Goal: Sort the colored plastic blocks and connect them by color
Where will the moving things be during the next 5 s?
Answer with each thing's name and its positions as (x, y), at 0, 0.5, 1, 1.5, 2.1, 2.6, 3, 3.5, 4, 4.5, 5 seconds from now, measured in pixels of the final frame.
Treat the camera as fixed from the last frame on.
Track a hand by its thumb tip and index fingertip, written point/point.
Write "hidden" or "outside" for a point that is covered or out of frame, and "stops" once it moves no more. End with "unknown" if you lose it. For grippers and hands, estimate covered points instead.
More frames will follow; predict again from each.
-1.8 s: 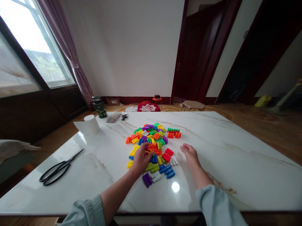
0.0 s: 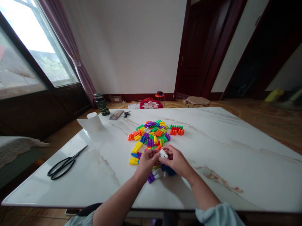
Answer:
white plastic block: (163, 154) (163, 150) (186, 143) (176, 136) stops
white plastic block: (158, 174) (158, 174) (158, 169) (158, 164) (158, 157) (155, 151) (158, 153) (168, 143) (186, 140) (181, 136) (181, 136)
left hand: (162, 152)/(160, 153) (161, 151)/(161, 153) (159, 184)/(161, 170) (155, 169)/(157, 167) (155, 159)/(157, 160) (158, 151)/(156, 150) (158, 152)/(155, 152) (158, 157)/(158, 151) (155, 167)/(160, 158) (155, 164)/(160, 158) (158, 157)/(159, 156)
right hand: (160, 160)/(160, 150) (162, 150)/(163, 149) (189, 144)/(189, 141) (178, 138)/(178, 135) (180, 136)/(181, 132) (154, 153)/(155, 151) (154, 156)/(156, 155) (168, 143)/(167, 140) (187, 141)/(187, 139) (183, 137)/(183, 135) (175, 138)/(173, 135)

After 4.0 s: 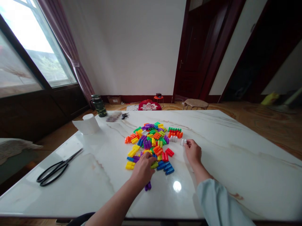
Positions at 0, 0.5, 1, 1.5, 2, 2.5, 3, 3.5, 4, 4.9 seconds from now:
white plastic block: (184, 143) (179, 139) stops
white plastic block: (145, 132) (145, 132) (145, 132) (150, 140) (155, 149) (151, 161) (166, 146) (179, 141) stops
left hand: (152, 171)/(158, 162) (152, 169)/(157, 162) (155, 161)/(156, 159) (146, 134)/(147, 130) (153, 150)/(154, 149) (153, 163)/(151, 154) (153, 164)/(156, 157) (150, 195)/(154, 176) (152, 164)/(153, 153) (149, 155)/(153, 153)
right hand: (185, 144)/(185, 142) (182, 140)/(181, 138) (173, 142)/(171, 139) (170, 146)/(166, 146) (161, 150)/(160, 145) (151, 164)/(149, 155) (166, 146)/(167, 143) (178, 141)/(180, 139) (168, 146)/(167, 142) (154, 154)/(152, 148)

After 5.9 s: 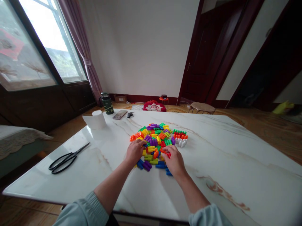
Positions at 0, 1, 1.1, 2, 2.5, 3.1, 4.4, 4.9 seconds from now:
blue plastic block: (169, 172) (167, 172) (167, 172) (155, 162) (171, 143) (172, 143) (188, 144) (184, 149)
left hand: (143, 147)/(147, 144) (151, 146)/(149, 149) (151, 146)/(148, 149) (148, 141)/(147, 143) stops
right hand: (164, 153)/(162, 150) (168, 179)/(167, 167) (168, 179)/(167, 169) (154, 165)/(154, 162) (171, 142)/(171, 140) (170, 143)/(170, 141) (189, 144)/(190, 143) (185, 151)/(186, 149)

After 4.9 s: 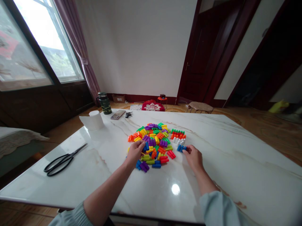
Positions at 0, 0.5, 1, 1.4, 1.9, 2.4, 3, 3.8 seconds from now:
blue plastic block: (182, 148) (189, 147) (184, 145) (183, 145) (179, 145) stops
blue plastic block: (146, 146) (145, 147) (146, 147) (146, 147) (146, 147) (147, 147) (153, 152) (157, 150)
left hand: (148, 141)/(147, 146) (148, 141)/(147, 145) (149, 142)/(147, 146) (149, 142)/(147, 146) (149, 142)/(147, 145) (148, 143)/(147, 144) (156, 150)/(152, 148) (159, 156)/(158, 150)
right hand: (184, 150)/(184, 149) (191, 149)/(191, 148) (188, 148)/(187, 145) (186, 148)/(187, 146) (181, 146)/(182, 145) (181, 147)/(182, 144) (164, 149)/(164, 146) (159, 152)/(159, 149)

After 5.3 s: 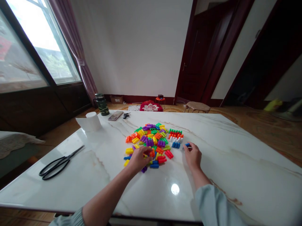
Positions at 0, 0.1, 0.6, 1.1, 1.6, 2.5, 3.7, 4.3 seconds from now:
blue plastic block: (188, 145) (186, 146) (182, 144) stops
orange plastic block stack: hidden hidden (159, 151) (159, 151) (156, 152) (151, 164) hidden hidden
left hand: (152, 158)/(153, 151) (152, 158)/(153, 153) (152, 159)/(153, 154) (152, 156)/(152, 155) (154, 152)/(153, 152) (150, 156)/(148, 156) (149, 160)/(150, 158) (150, 162)/(153, 154)
right hand: (185, 144)/(186, 143) (183, 145)/(185, 143) (180, 146)/(182, 142) (181, 141)/(184, 139) (152, 155)/(155, 147) (159, 160)/(158, 159) (155, 162)/(153, 160) (153, 164)/(153, 152)

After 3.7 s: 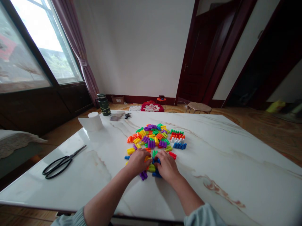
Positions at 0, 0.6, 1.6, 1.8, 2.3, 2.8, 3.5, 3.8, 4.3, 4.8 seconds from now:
lime green plastic block: (151, 168) (151, 168) (151, 166) (151, 164) (151, 158) (147, 147) (149, 148) (149, 148) (141, 146) (147, 155)
lime green plastic block: hidden hidden hidden hidden (155, 161) (153, 153) (155, 153) (155, 154) (156, 153) (157, 152)
left hand: (150, 160)/(151, 158) (152, 162)/(155, 155) (146, 173)/(149, 160) (145, 171)/(151, 162) (146, 154)/(148, 152) (153, 149)/(150, 151) (155, 154)/(151, 151) (157, 155)/(152, 153) (149, 146)/(145, 148) (156, 152)/(154, 152)
right hand: (157, 162)/(155, 160) (155, 164)/(155, 152) (153, 174)/(152, 160) (153, 172)/(150, 163) (154, 163)/(152, 158) (153, 157)/(154, 152) (152, 155)/(152, 154) (151, 155)/(152, 155) (155, 154)/(156, 153) (155, 152)/(156, 152)

